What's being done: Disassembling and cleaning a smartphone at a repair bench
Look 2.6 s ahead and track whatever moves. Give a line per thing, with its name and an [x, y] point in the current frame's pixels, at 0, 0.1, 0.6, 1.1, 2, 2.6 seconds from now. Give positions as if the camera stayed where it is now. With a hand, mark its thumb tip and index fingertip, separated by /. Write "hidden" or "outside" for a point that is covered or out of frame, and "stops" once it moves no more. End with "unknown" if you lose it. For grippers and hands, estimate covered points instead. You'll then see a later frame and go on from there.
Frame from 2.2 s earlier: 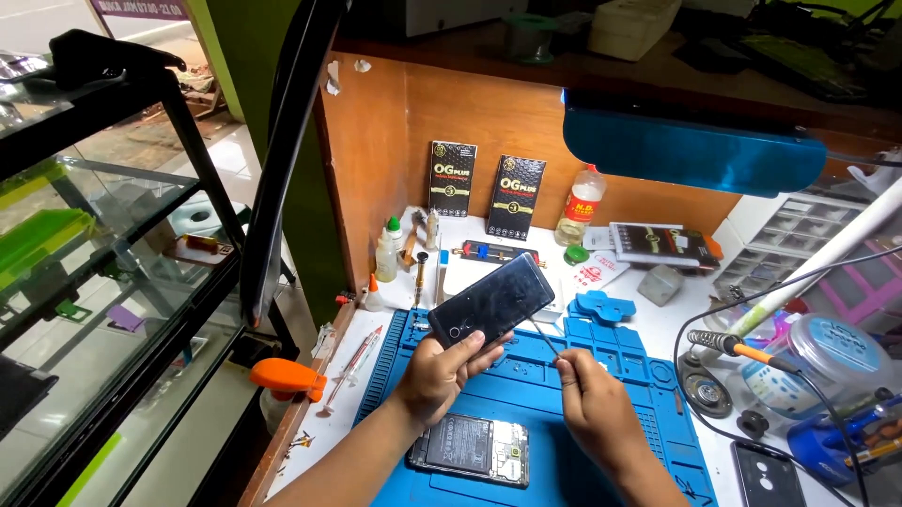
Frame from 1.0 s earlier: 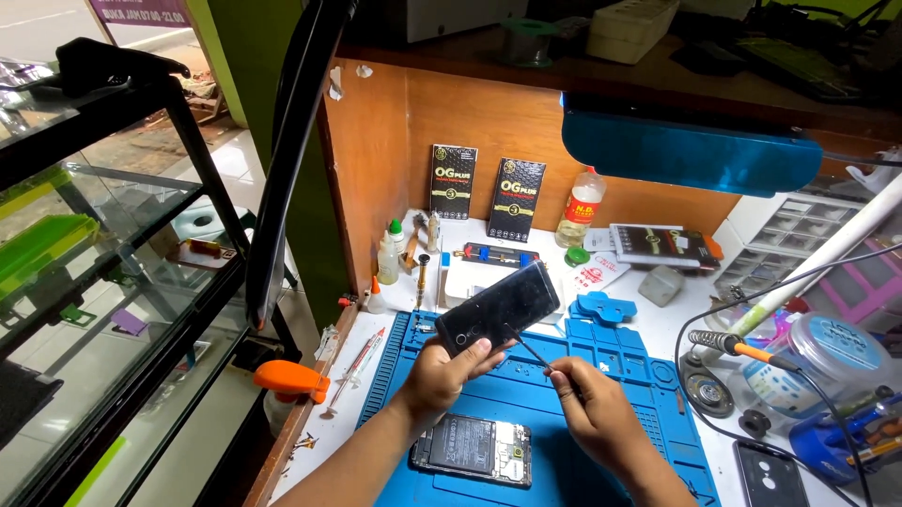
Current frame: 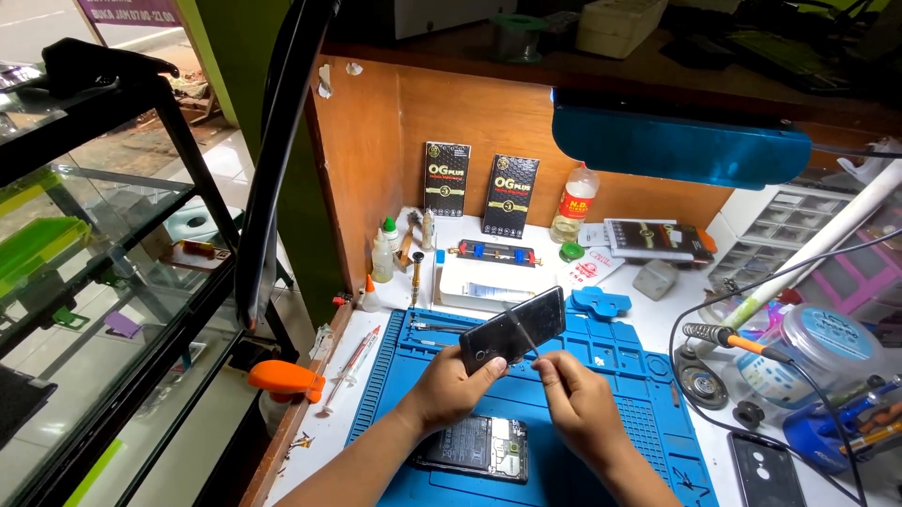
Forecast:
black smartphone screen: [513, 331] [513, 333] [511, 333] [507, 329] [468, 306] [464, 305]
thin metal blade tool: [537, 353] [524, 368] [523, 363] [541, 349] [590, 369] [583, 370]
left hand: [503, 364]/[509, 365] [506, 367]/[513, 369] [504, 367]/[511, 366] [502, 362]/[510, 351] [459, 325]/[468, 307] [453, 317]/[459, 301]
right hand: [542, 367]/[531, 371] [532, 382]/[524, 384] [530, 380]/[528, 386] [543, 363]/[539, 373] [603, 347]/[595, 332] [581, 364]/[576, 355]

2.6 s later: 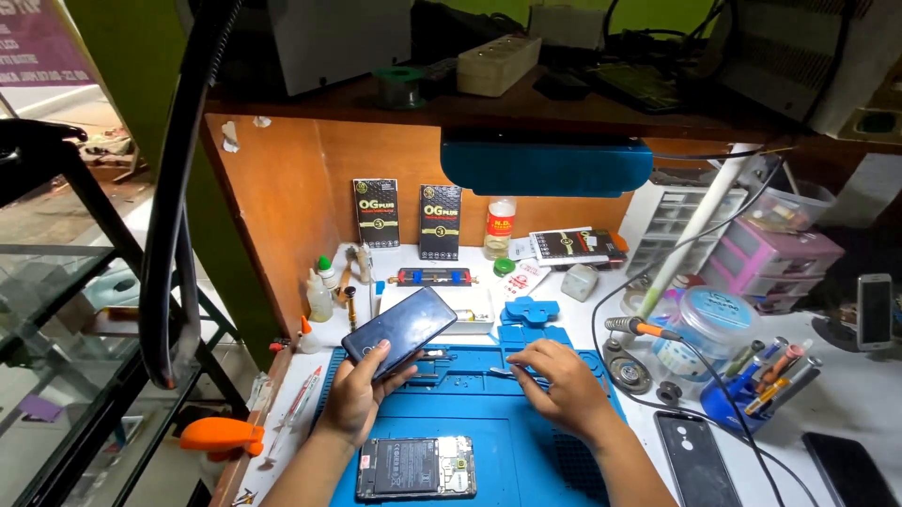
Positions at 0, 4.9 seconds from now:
pink and blue plastic tissue pack: [665, 304] [724, 246]
right hand: [514, 371]/[509, 363] [750, 239]/[760, 238]

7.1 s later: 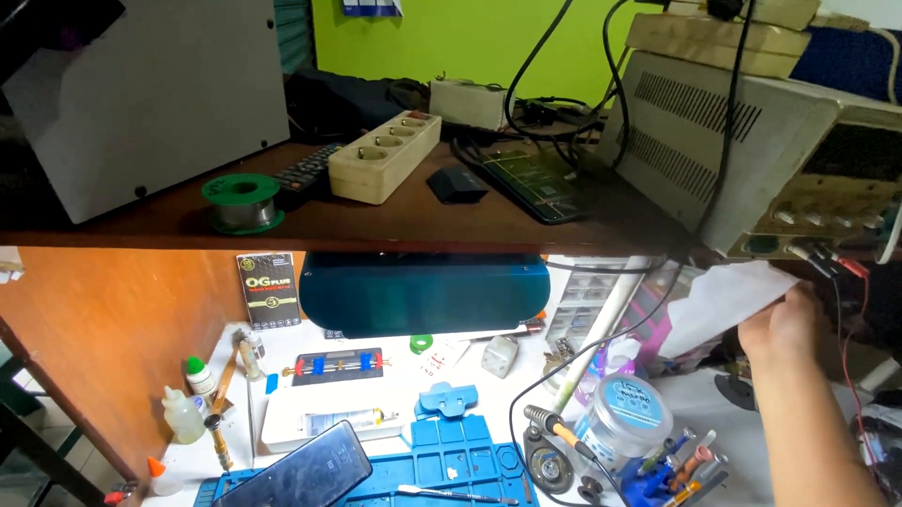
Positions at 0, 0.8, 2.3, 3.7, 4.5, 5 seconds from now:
black smartphone screen: [300, 472] outside [327, 483] [319, 472] hidden hidden
white tissue: [722, 303] outside outside outside hidden hidden
left hand: [305, 427]/[305, 421] outside outside outside/[254, 495] unknown
right hand: [773, 281]/[776, 267] outside outside [447, 498]/[437, 455] [150, 397]/[166, 370] [148, 386]/[164, 364]

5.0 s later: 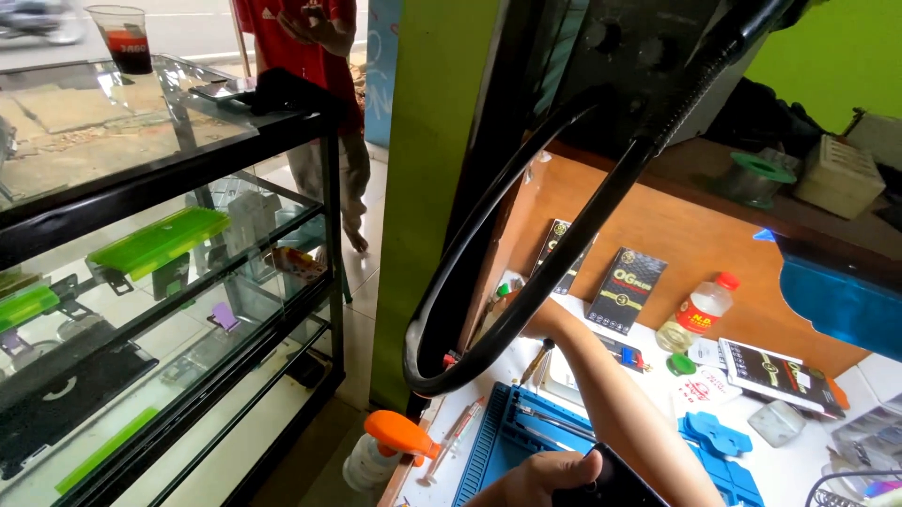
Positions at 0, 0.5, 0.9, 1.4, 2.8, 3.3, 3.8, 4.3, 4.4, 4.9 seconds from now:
black smartphone screen: hidden outside outside [611, 447] [611, 431] [620, 455] outside outside outside [627, 476]
small squeeze bottle of yellowish liquid: hidden [572, 282] [751, 430] outside outside outside [577, 323] hidden hidden hidden
right hand: [509, 296]/[512, 285] [568, 297]/[575, 284] [754, 435]/[740, 398] outside outside outside [571, 337]/[584, 317] [500, 323]/[502, 320] [499, 323]/[504, 321] [567, 327]/[566, 309]

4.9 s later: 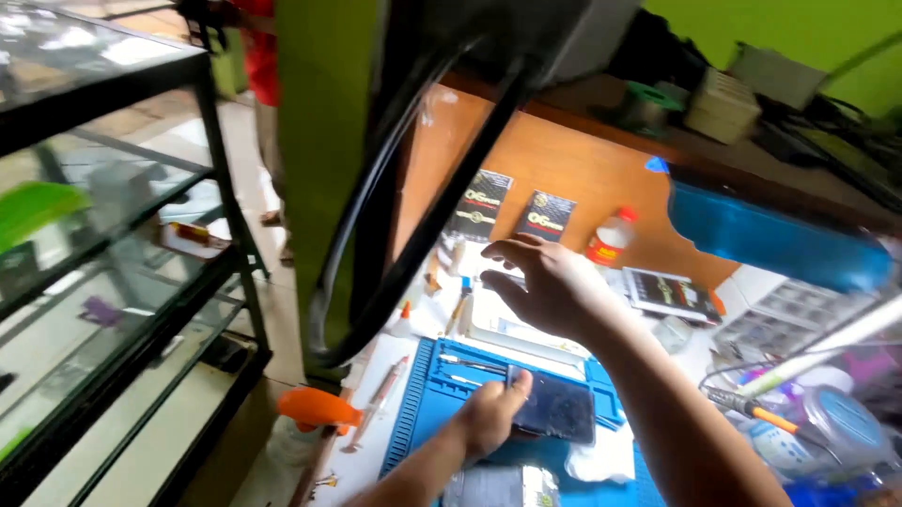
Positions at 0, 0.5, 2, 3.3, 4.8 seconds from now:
black smartphone screen: [551, 406] [533, 379] [534, 384] [558, 418] [561, 421]
white tissue: [603, 456] [605, 454] outside [591, 420] [633, 408]
left hand: [526, 367]/[511, 409] [501, 357]/[501, 389] [502, 369]/[515, 372] [534, 411]/[529, 434] [537, 402]/[518, 440]
right hand: [486, 274]/[484, 256] [631, 473]/[638, 476] outside [597, 448]/[586, 430] [610, 438]/[609, 430]

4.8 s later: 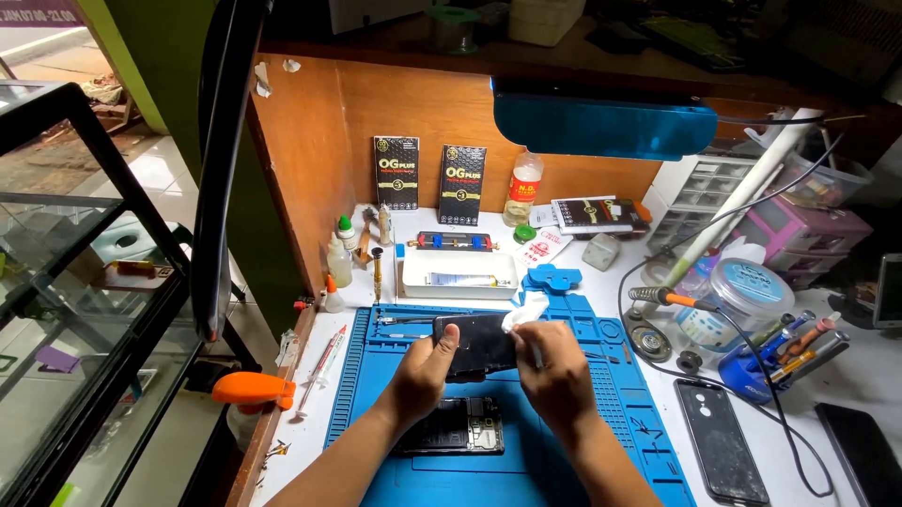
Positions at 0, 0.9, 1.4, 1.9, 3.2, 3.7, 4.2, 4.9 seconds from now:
black smartphone screen: [476, 345] [470, 340] [469, 327] [464, 323] [479, 346] [481, 353] [481, 358] [478, 344]
white tissue: [526, 314] [501, 339] [518, 326] [522, 322] [512, 327] [515, 331] [519, 332] [520, 323]
left hand: [452, 334]/[441, 371] [445, 333]/[443, 347] [440, 324]/[451, 338] [430, 316]/[434, 346] [462, 336]/[447, 379] [464, 339]/[451, 382] [463, 337]/[443, 377] [457, 332]/[439, 373]
right hand: [510, 346]/[508, 339] [498, 360]/[497, 354] [500, 357]/[501, 352] [504, 351]/[500, 350] [502, 347]/[492, 343] [501, 351]/[494, 345] [506, 356]/[491, 352] [505, 356]/[511, 342]

